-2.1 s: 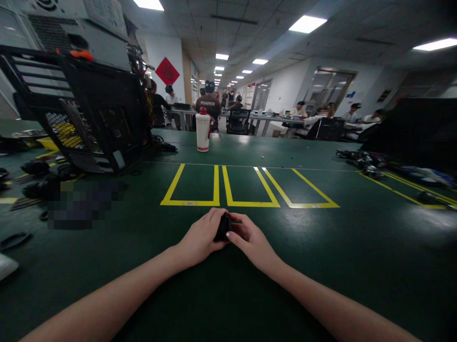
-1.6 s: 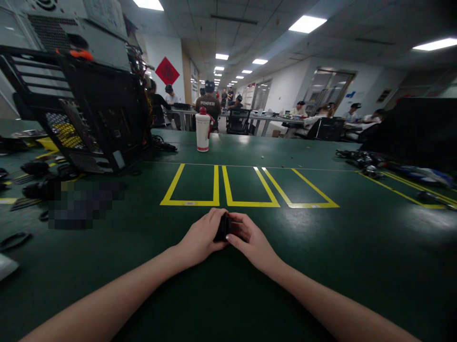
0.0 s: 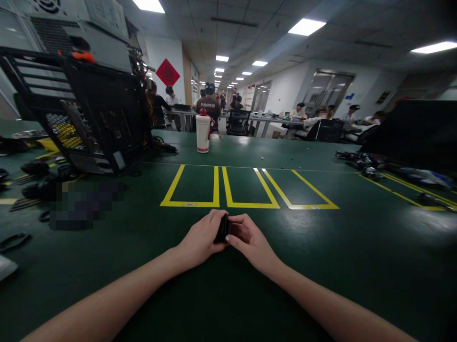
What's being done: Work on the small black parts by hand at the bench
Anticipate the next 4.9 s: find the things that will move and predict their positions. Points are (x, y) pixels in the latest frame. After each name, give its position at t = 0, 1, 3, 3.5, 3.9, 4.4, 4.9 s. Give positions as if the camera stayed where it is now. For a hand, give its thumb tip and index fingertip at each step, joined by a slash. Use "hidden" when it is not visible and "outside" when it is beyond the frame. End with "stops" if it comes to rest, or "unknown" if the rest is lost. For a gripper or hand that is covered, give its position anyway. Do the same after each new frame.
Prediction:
right hand: (230, 239)/(230, 222) (236, 244)/(236, 221) outside/(285, 334) (328, 311)/(318, 303) (260, 270)/(253, 267) (226, 228)/(224, 219) (225, 233)/(223, 216)

